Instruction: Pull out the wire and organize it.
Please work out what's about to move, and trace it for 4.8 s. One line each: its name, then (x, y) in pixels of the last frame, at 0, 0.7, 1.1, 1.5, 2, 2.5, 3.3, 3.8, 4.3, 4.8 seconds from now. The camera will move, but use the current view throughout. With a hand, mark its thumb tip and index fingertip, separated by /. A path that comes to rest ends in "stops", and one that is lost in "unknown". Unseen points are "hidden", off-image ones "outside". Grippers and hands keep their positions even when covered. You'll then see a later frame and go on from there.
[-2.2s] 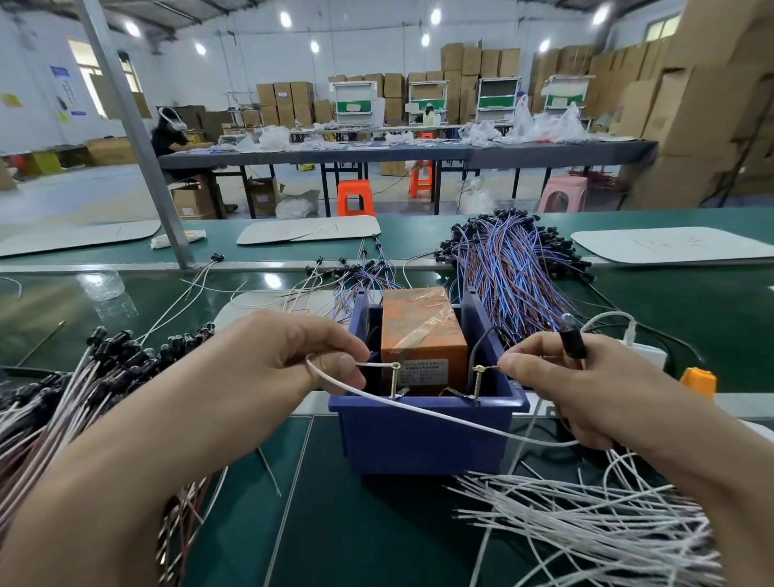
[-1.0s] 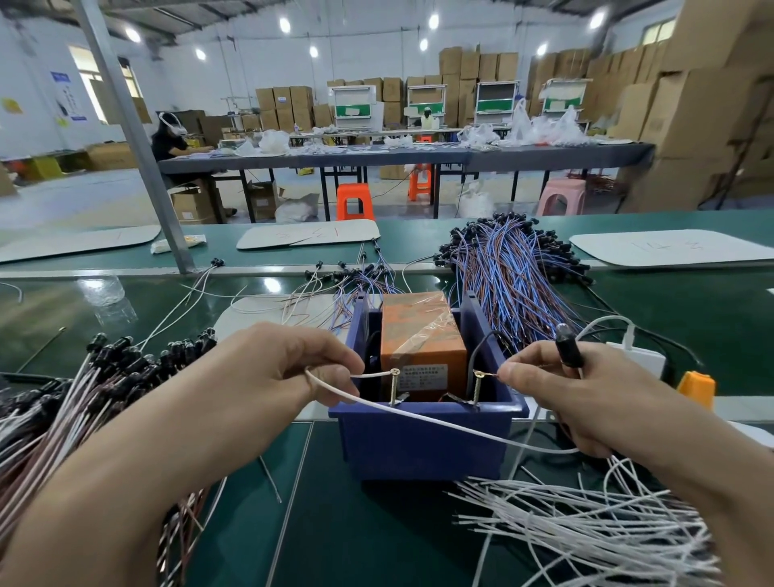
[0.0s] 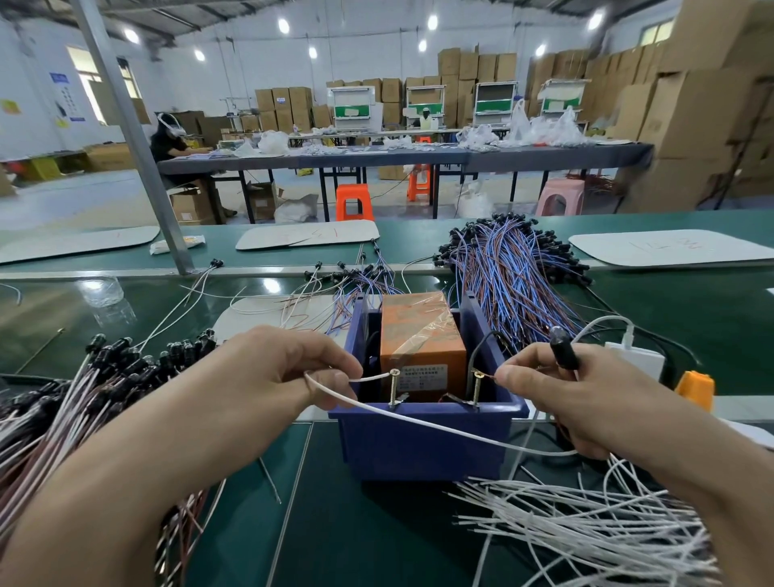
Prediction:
white and brown wire with black bulb socket: (463, 433) (466, 445) (458, 460) stops
left hand: (352, 377)/(369, 380) (322, 383)/(378, 370) (323, 388)/(386, 379) (318, 395)/(386, 387) (319, 395)/(386, 387) (316, 395)/(385, 387) (315, 394)/(383, 382) (328, 383)/(382, 386) stops
right hand: (491, 366)/(493, 382) (499, 374)/(483, 374) (493, 371)/(481, 378) (494, 371)/(481, 378) (494, 371)/(481, 381) (498, 377)/(483, 383) (499, 372)/(485, 382) (497, 375)/(485, 385) stops

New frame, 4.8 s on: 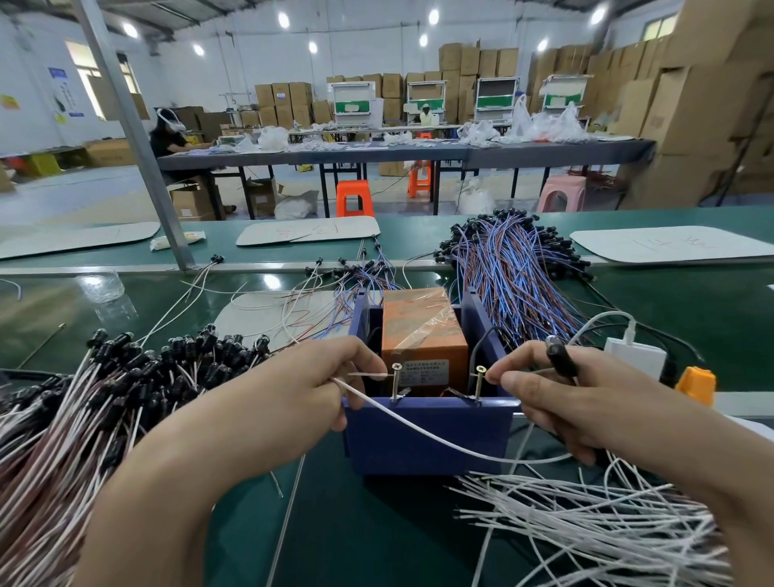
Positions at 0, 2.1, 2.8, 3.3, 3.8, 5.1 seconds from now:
white and brown wire with black bulb socket: (460, 449) outside hidden hidden hidden hidden
white and brown wire with black bulb socket: hidden hidden hidden hidden (183, 240) outside
left hand: (328, 378)/(382, 379) (260, 10)/(253, 31) (229, 305)/(227, 309) (233, 424)/(215, 409) (263, 167)/(257, 159) (431, 428)/(506, 470)
right hand: (499, 375)/(486, 381) (541, 285)/(539, 256) (527, 292)/(521, 260) (484, 363)/(455, 325) (446, 400)/(429, 345) (483, 515)/(417, 551)

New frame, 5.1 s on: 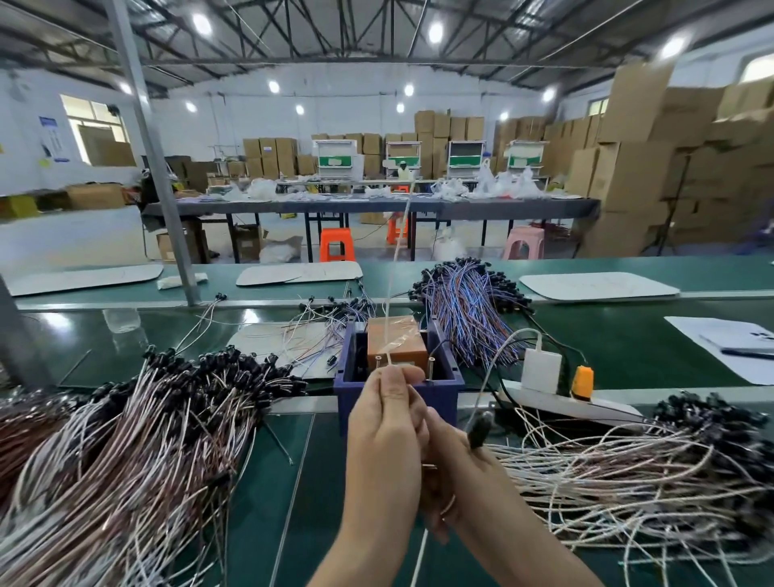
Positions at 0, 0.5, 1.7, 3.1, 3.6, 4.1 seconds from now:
white and brown wire with black bulb socket: (450, 502) (445, 515) (412, 472) stops
left hand: (393, 366)/(427, 380) (369, 361)/(400, 369) (359, 404)/(361, 405) (369, 404)/(370, 407) stops
right hand: (419, 410)/(387, 440) (403, 448)/(382, 476) (452, 412)/(447, 406) (446, 410)/(443, 403) (442, 423)/(440, 429) (445, 412)/(441, 405)

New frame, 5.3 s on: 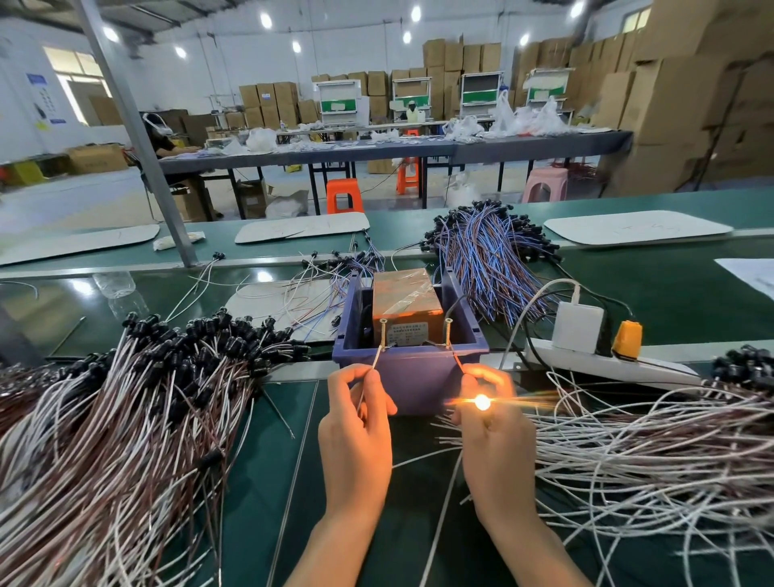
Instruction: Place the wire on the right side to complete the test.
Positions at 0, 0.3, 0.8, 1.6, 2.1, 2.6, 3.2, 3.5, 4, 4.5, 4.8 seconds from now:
white and brown wire with black bulb socket: (426, 455) (427, 457) (567, 400) (730, 399) hidden hidden hidden hidden hidden hidden hidden
white and brown wire with black bulb socket: hidden hidden hidden hidden hidden hidden hidden (236, 351) (453, 395) (499, 403) (513, 444)
left hand: (375, 380)/(377, 375) (351, 381)/(355, 376) (532, 399)/(511, 328) (700, 365)/(674, 370) (498, 372)/(482, 378) (208, 408)/(201, 431) (231, 360)/(213, 351) (255, 314)/(249, 313) (468, 402)/(482, 391) (373, 345)/(371, 344) (382, 445)/(405, 444)
right hand: (463, 394)/(456, 404) (493, 381)/(470, 363) (627, 325)/(562, 324) outside (533, 370)/(523, 350) (365, 433)/(343, 425) (398, 432)/(376, 420) (402, 414)/(381, 400) (548, 303)/(496, 318) (672, 342)/(648, 358) (669, 342)/(656, 329)

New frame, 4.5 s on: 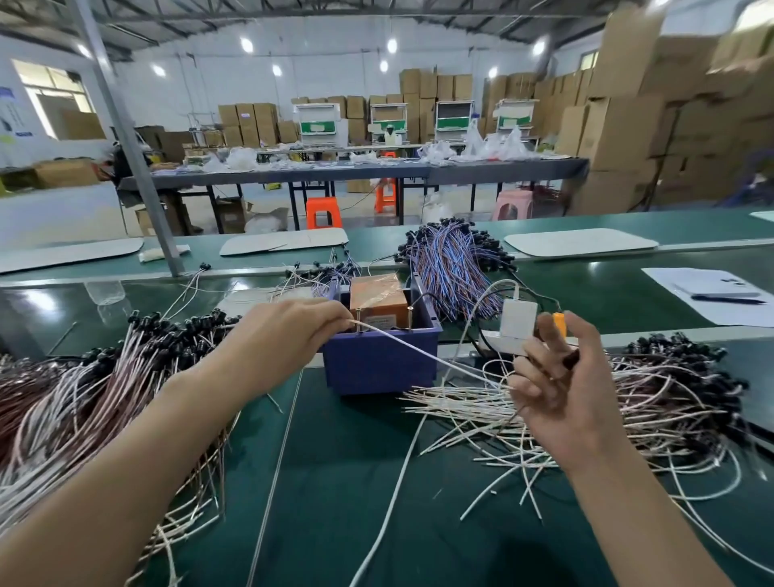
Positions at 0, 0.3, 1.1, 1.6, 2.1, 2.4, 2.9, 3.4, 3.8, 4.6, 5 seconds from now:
white and brown wire with black bulb socket: (441, 361) (454, 393) (446, 380) (430, 390) (401, 394) (386, 428) (387, 441) stops
left hand: (348, 320)/(346, 324) (355, 400)/(373, 400) (446, 358)/(440, 377) (377, 369)/(380, 364) (288, 332)/(295, 320) (274, 361)/(276, 344) (317, 356)/(325, 358) (328, 359)/(336, 361) stops
right hand: (556, 311)/(539, 321) (563, 316)/(550, 305) (466, 324)/(441, 326) (474, 337)/(451, 351) (478, 369)/(455, 375) (466, 362)/(451, 365) (446, 355)/(438, 355) (440, 359)/(433, 357) stops

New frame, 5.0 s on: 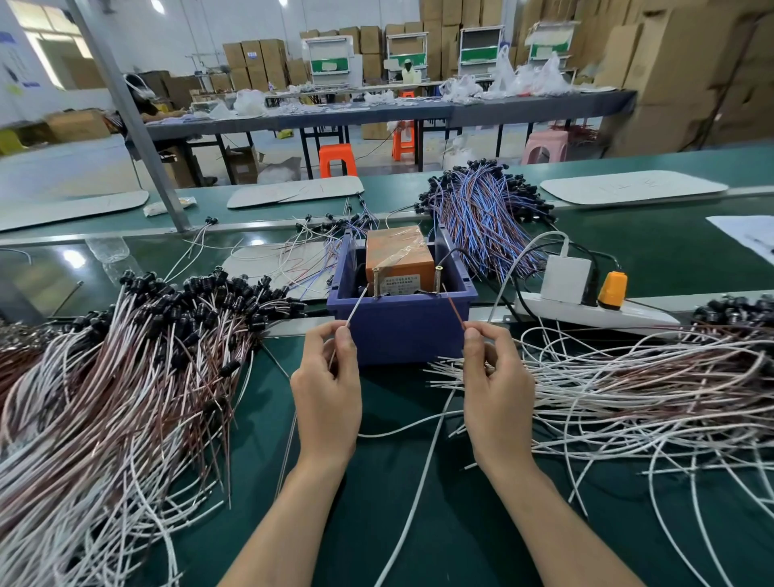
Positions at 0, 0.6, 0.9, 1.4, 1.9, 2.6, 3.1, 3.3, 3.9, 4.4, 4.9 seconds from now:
white and brown wire with black bulb socket: (414, 424) (412, 425) (413, 424) (412, 426) (412, 425) (420, 417) (454, 407) (462, 390) (512, 359) (584, 329) (706, 320)
left hand: (344, 330)/(351, 328) (346, 330)/(354, 330) (347, 330)/(354, 331) (348, 332)/(356, 332) (347, 331)/(356, 330) (340, 343)/(309, 303) (475, 410)/(482, 377) (471, 405)/(454, 350) (453, 389)/(462, 376) (545, 358)/(535, 356) (686, 332)/(657, 335)
right hand: (474, 333)/(464, 331) (472, 333)/(463, 331) (471, 332)/(463, 330) (472, 333)/(462, 327) (472, 334)/(461, 328) (482, 338)/(453, 331) (561, 277)/(515, 286) (534, 253)/(506, 269) (627, 202)/(604, 222) outside/(680, 283) outside/(753, 282)

